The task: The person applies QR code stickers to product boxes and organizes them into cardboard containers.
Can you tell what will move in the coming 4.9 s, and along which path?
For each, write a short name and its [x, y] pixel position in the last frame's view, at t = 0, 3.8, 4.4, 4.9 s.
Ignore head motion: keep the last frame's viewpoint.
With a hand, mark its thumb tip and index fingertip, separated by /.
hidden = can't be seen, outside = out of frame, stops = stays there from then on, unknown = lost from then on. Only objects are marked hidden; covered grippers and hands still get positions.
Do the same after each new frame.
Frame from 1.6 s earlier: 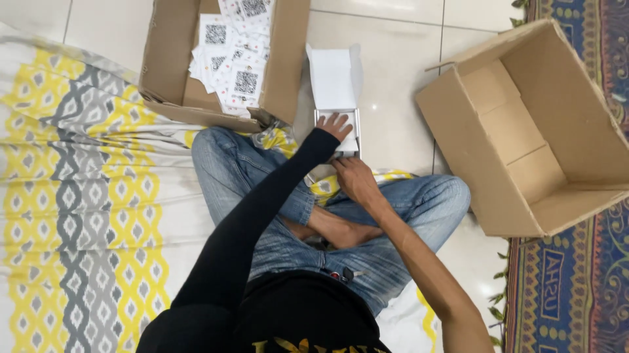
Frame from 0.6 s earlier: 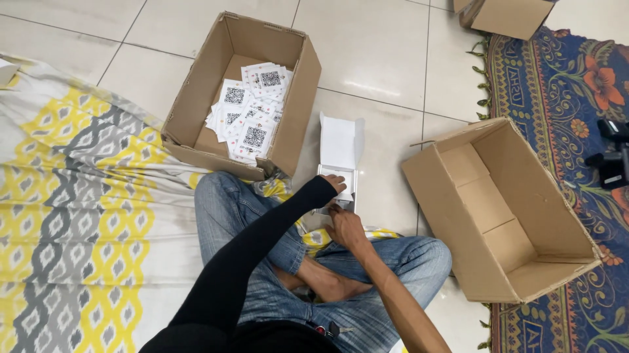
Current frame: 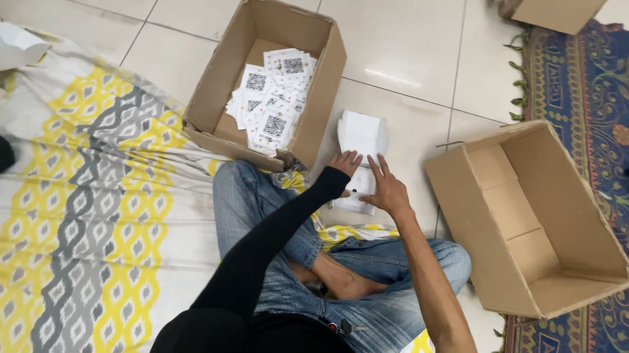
empty cardboard box: [526, 221] outside outside hidden
cardboard box of bagged devices: [552, 13] [450, 114] [441, 134] [490, 141]
left hand: [347, 194]/[360, 156] [425, 169]/[421, 164] [405, 174]/[396, 142] [478, 164]/[460, 129]
right hand: [363, 201]/[368, 155] outside outside [584, 179]/[570, 175]

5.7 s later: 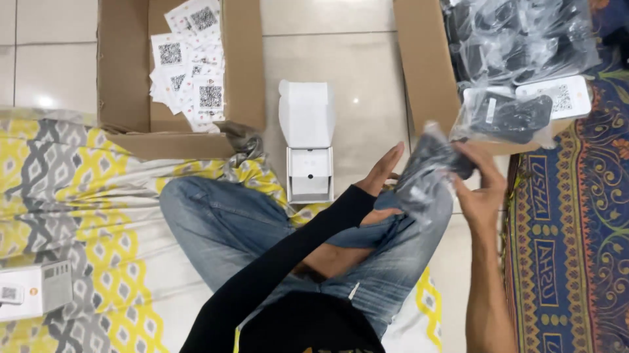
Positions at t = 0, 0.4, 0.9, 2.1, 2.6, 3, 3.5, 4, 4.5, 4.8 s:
white product box: [310, 162] [310, 162] [310, 162] [310, 162] [310, 162] [310, 162] [295, 150] [301, 153] [301, 167] [299, 121]
bagged black QR device: [430, 175] [321, 288] [314, 260] [289, 164] [289, 164] hidden hidden hidden hidden hidden
QR code sticker: hidden hidden hidden [217, 79] [248, 138] [307, 169] [303, 169] [303, 169] hidden hidden
left hand: [400, 214]/[400, 151] [321, 305]/[326, 277] [313, 277]/[300, 225] [206, 99]/[202, 58] [213, 120]/[214, 113] [288, 153]/[283, 151] [279, 142]/[274, 112] [289, 165]/[277, 125] [273, 179]/[295, 157] [276, 152]/[277, 123]
right hand: [442, 174]/[454, 148] [328, 267]/[319, 252] [323, 260]/[323, 237] [195, 100]/[194, 91] [271, 142]/[271, 130] [310, 166]/[319, 163] [312, 135]/[316, 112] [314, 160]/[311, 128] [322, 182]/[304, 157] [328, 145]/[320, 121]

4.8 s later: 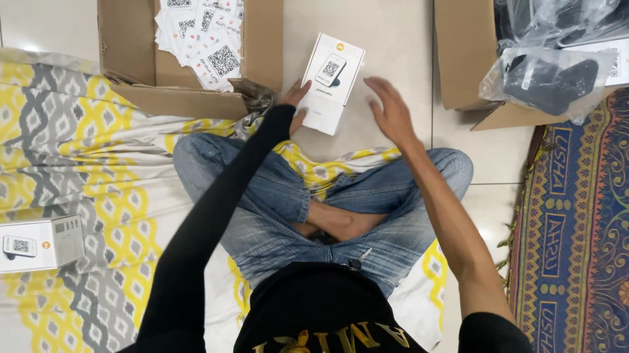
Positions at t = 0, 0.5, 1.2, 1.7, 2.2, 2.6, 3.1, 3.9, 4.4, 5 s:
white product box: [330, 82] [332, 66] [329, 61] [336, 60] hidden hidden hidden hidden hidden hidden
white product box: [39, 244] [39, 244] [39, 244] [39, 244] [39, 244] [107, 225] [235, 223] [334, 97] [340, 94] [335, 98]
left hand: [305, 116]/[308, 83] [313, 102]/[303, 85] [307, 93]/[303, 81] [326, 94]/[318, 91] [215, 159]/[215, 139] [37, 229]/[35, 237] [235, 265]/[196, 242] [328, 141]/[340, 121] [339, 43]/[344, 6] [330, 136]/[338, 110]
right hand: [367, 111]/[360, 84] [341, 117]/[355, 93] [344, 105]/[351, 95] [339, 106]/[335, 93] [266, 160]/[259, 152] [206, 244]/[199, 227] [256, 233]/[246, 189] [360, 174]/[352, 165] [346, 157]/[344, 128] [347, 167]/[350, 141]

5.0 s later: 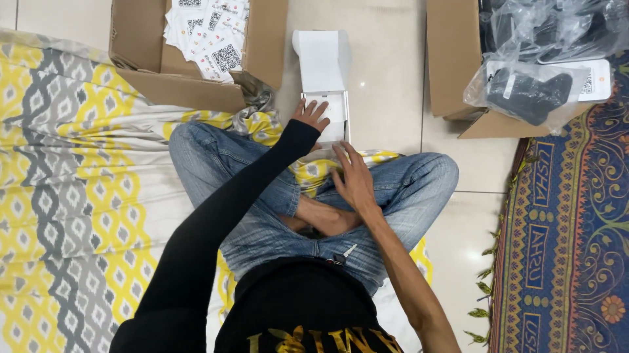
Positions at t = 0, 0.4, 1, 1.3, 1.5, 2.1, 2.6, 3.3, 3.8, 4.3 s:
white product box: [324, 110] [329, 109] [327, 103] [326, 102] [325, 103] [330, 89] [328, 107] stops
bagged black QR device: [526, 93] [526, 93] [526, 93] [526, 93] [526, 93] [526, 93] [536, 82] [331, 243] [312, 224] [322, 142]
left hand: [319, 146]/[327, 121] [323, 130]/[330, 114] [319, 123]/[332, 104] [318, 117]/[329, 106] [317, 120]/[328, 108] [326, 117]/[332, 89] [417, 137]/[433, 97] [333, 218]/[340, 206] [308, 225]/[310, 209] [318, 148]/[311, 115]
right hand: [332, 171]/[336, 145] [334, 171]/[334, 146] [318, 155]/[317, 134] [318, 150]/[316, 133] [319, 153]/[322, 126] [347, 117]/[344, 78] [512, 112]/[541, 76] [353, 224]/[357, 213] [330, 207]/[323, 195] [328, 156]/[334, 132]

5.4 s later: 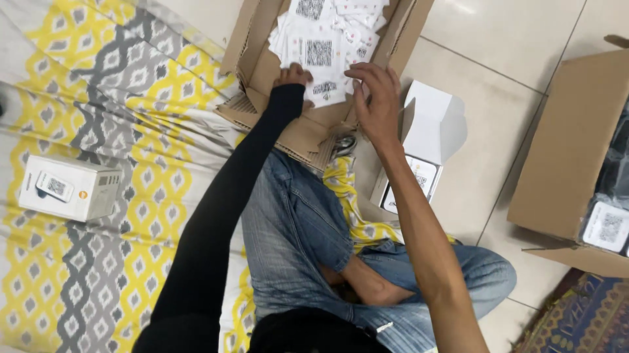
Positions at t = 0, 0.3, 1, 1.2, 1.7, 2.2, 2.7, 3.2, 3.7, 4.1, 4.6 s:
white product box: [418, 169] [418, 169] [418, 169] [418, 169] [399, 182] [412, 199] [418, 204] [409, 192] [407, 199] [410, 182] [485, 16]
QR code stickers: hidden [312, 56] [383, 230] [379, 217] [397, 203] [397, 203] hidden hidden hidden hidden hidden
left hand: [310, 107]/[308, 86] [317, 74]/[316, 38] [366, 219]/[365, 217] [361, 210]/[359, 207] [377, 156]/[365, 130] [399, 194]/[404, 161] [396, 216]/[406, 184] [370, 228]/[376, 195] [372, 220]/[366, 198] [370, 211]/[360, 204] [391, 197]/[408, 170]
right hand: [352, 91]/[346, 82] [378, 193]/[369, 183] [390, 240]/[390, 232] [404, 227]/[398, 222] [428, 185]/[450, 169] [435, 201]/[446, 180] [421, 231]/[452, 192] [406, 244]/[428, 214] [408, 242]/[420, 221] [407, 231]/[412, 226] [389, 203]/[393, 185]

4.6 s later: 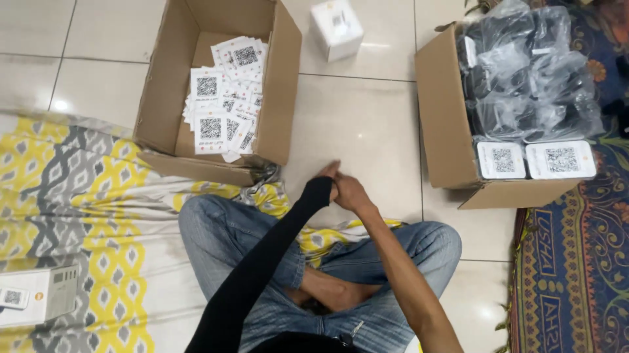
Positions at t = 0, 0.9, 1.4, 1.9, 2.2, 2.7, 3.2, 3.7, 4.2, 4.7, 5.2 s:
white product box: [36, 295] [178, 292] [209, 294] [339, 206] [344, 187] [354, 191] [335, 189] [337, 204] [334, 186] stops
left hand: [332, 187]/[336, 159] [147, 293]/[137, 284] [192, 262]/[179, 242] [317, 156]/[333, 162] [318, 199]/[320, 193] [332, 237]/[323, 197] [318, 154]/[315, 155] [324, 240]/[325, 216] [325, 201]/[338, 187] [325, 202]/[331, 196] [325, 197]/[335, 185]
right hand: [334, 193]/[333, 177] [192, 286]/[191, 260] [241, 295]/[240, 242] [357, 209]/[362, 188] [363, 182]/[353, 188] [366, 184]/[365, 173] [355, 194]/[356, 183] [360, 200]/[357, 200] [350, 234]/[348, 219] stops

